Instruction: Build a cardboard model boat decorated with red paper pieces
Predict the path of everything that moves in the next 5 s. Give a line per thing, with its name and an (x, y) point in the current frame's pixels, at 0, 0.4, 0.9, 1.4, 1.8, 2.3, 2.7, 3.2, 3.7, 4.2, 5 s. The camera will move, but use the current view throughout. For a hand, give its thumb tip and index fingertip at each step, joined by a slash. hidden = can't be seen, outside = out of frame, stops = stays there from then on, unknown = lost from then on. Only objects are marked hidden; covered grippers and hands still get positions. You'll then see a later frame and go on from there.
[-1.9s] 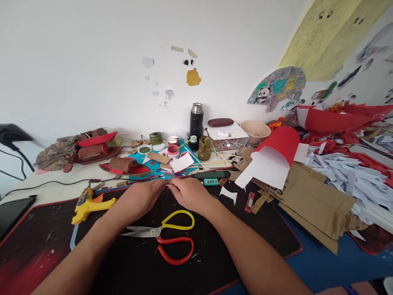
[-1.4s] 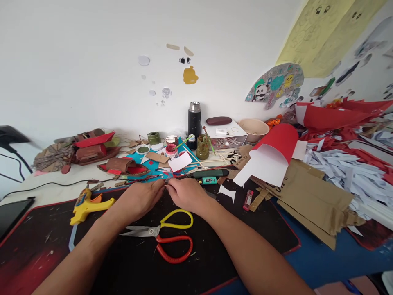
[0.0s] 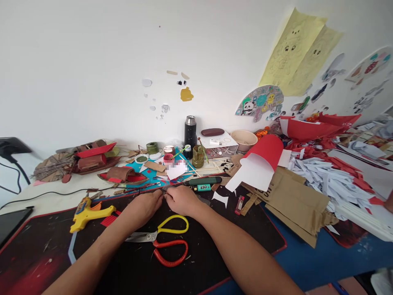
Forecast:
left hand: (155, 202)/(161, 202) (158, 201)/(160, 201) (160, 195)/(162, 202) (164, 188)/(162, 196) (155, 187)/(151, 201) (163, 201)/(165, 204) (161, 204)/(171, 196) (164, 192)/(165, 186) (161, 192)/(160, 191) (162, 194)/(163, 188) (100, 183)/(106, 177)
right hand: (165, 196)/(169, 200) (166, 196)/(169, 198) (165, 194)/(167, 199) (161, 194)/(161, 199) (164, 188)/(164, 197) (164, 186)/(164, 195) (163, 184)/(163, 193) (163, 184)/(167, 193) (159, 189)/(162, 195) (159, 190)/(162, 192) (161, 186)/(166, 189)

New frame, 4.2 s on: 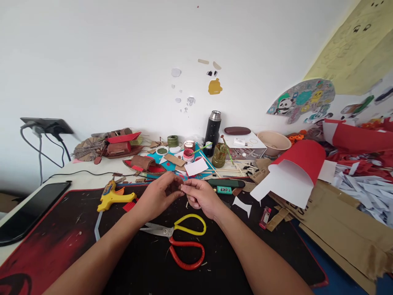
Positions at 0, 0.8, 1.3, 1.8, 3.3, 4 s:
brown cardboard model boat with red trim: (143, 165) (143, 165) (144, 163) (152, 155) (187, 178) (189, 178)
small folded red paper piece: (181, 186) (183, 183) (183, 184) (182, 185) (190, 173) (190, 174)
left hand: (182, 191)/(183, 184) (124, 169)/(129, 164) (130, 168)/(131, 168) (143, 165)/(139, 167) (178, 189)/(174, 188) (178, 189)/(175, 189)
right hand: (180, 186)/(181, 188) (183, 183)/(185, 186) (183, 183)/(184, 186) (182, 183)/(184, 186) (190, 175)/(189, 177) (190, 175)/(189, 178)

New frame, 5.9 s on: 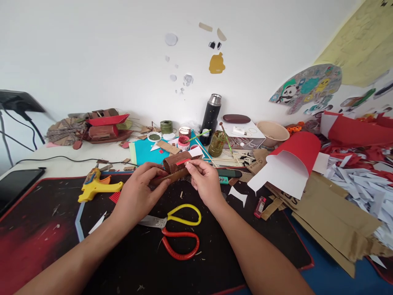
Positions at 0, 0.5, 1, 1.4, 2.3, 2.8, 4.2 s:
small folded red paper piece: (185, 162) (184, 163) (184, 165) (182, 166) (169, 182) (169, 182) (172, 179)
left hand: (168, 177)/(167, 177) (168, 177)/(165, 177) (161, 177)/(159, 179) (152, 181)/(154, 178) (167, 183)/(173, 179) (165, 184)/(172, 180) (144, 172)/(148, 162)
right hand: (186, 162)/(186, 166) (183, 164)/(185, 168) (184, 164)/(185, 167) (182, 165)/(183, 169) (168, 180)/(173, 184) (168, 182)/(171, 184) (171, 179)/(175, 181)

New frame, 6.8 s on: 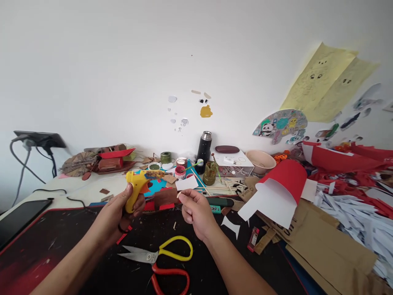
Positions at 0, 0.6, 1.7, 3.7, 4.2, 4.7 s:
yellow hot glue gun: (98, 180) (144, 196) (147, 205) (147, 205) (147, 206) hidden
small folded red paper piece: (179, 194) (182, 190) (187, 188) stops
right hand: (179, 194)/(181, 197) (183, 190)/(185, 193) (188, 188)/(189, 192) stops

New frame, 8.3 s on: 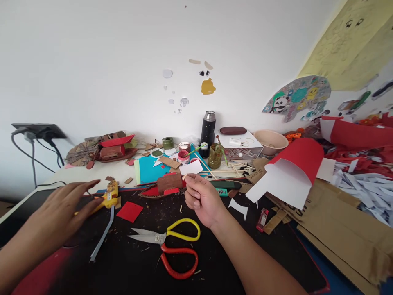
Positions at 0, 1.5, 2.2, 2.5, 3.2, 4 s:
small folded red paper piece: (184, 177) (176, 186) (178, 184) stops
right hand: (185, 178)/(187, 181) (176, 186)/(177, 189) (180, 184)/(179, 187) stops

